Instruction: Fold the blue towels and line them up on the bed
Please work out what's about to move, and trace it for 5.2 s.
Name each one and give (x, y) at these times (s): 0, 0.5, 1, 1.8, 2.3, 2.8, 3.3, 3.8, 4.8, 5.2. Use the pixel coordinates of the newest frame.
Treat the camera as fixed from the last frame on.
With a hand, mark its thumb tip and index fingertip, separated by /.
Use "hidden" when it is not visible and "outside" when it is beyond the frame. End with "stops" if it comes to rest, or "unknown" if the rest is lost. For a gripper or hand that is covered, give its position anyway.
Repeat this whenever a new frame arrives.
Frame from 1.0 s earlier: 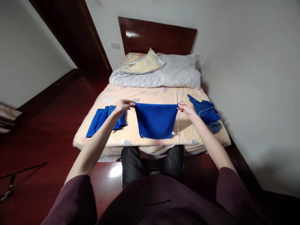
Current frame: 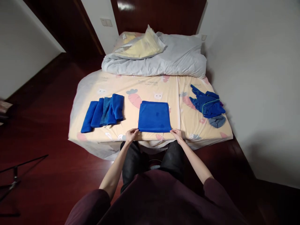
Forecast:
left hand: (139, 129)/(138, 129) (139, 136)/(137, 136) (141, 124)/(139, 125) (141, 106)/(141, 107) (142, 103)/(142, 104) (143, 104)/(143, 103) (148, 107)/(146, 102) (150, 121)/(149, 115) (139, 137)/(137, 131) (140, 136)/(139, 131)
right hand: (169, 130)/(172, 131) (170, 136)/(174, 136) (169, 127)/(171, 127) (166, 106)/(166, 108) (168, 105)/(167, 107) (165, 104)/(166, 105) (159, 107)/(161, 103) (159, 120)/(161, 114) (172, 136)/(172, 132) (171, 136)/(172, 131)

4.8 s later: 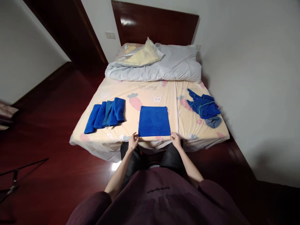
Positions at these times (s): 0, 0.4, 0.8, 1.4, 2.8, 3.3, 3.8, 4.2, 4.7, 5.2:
left hand: (139, 137)/(138, 132) (140, 136)/(139, 132) (140, 137)/(141, 132) (139, 138)/(141, 136) (140, 133)/(139, 137) (140, 133)/(138, 137) (140, 132)/(140, 135) (139, 133)/(139, 137) (140, 133)/(139, 135) (142, 136)/(144, 133)

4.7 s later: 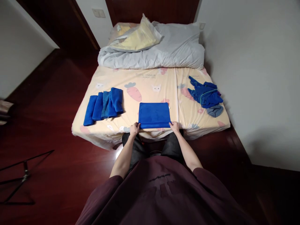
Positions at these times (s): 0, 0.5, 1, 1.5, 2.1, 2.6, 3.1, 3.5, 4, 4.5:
left hand: (140, 124)/(139, 126) (142, 126)/(144, 124) (141, 130)/(144, 123) (143, 126)/(146, 124) (139, 130)/(143, 126) (141, 125)/(140, 125) (140, 125)/(139, 127) stops

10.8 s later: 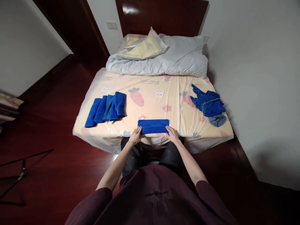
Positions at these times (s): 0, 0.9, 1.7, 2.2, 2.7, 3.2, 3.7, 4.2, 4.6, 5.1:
blue towel: (154, 126) (153, 129) (153, 130) (152, 130) (152, 129) (152, 129) (152, 129) (150, 126) (154, 124) (131, 117)
left hand: (141, 136)/(143, 127) (138, 133)/(139, 130) (137, 130)/(137, 130) (137, 129)/(137, 130) (137, 128)/(136, 129) (136, 130)/(134, 133) (139, 128)/(137, 131) (139, 124)/(136, 121) (141, 122)/(137, 116) (136, 125)/(132, 121)
right hand: (167, 133)/(164, 127) (168, 132)/(168, 129) (168, 128)/(169, 130) (167, 127)/(168, 130) (166, 126)/(169, 130) (175, 129)/(174, 129) (146, 130)/(147, 122) (142, 128)/(141, 120) (142, 122)/(144, 119) (116, 114)/(122, 112)

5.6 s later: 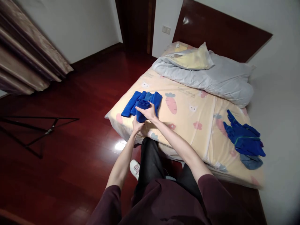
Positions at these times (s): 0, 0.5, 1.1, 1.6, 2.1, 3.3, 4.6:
blue towel with green trim: (247, 142) (247, 142) (247, 142) (247, 142) (247, 142) (248, 137) (210, 172)
left hand: (146, 121)/(141, 116) (145, 115)/(141, 110) (145, 117)/(137, 109) (153, 160)/(155, 155) (156, 161)/(156, 159) (158, 167)/(158, 164) (200, 183)/(204, 182)
right hand: (135, 106)/(139, 104) (133, 104)/(138, 102) (133, 106)/(140, 96) (169, 148)/(173, 142) (223, 162)/(224, 159) (233, 141)/(233, 138) (208, 188)/(204, 185)

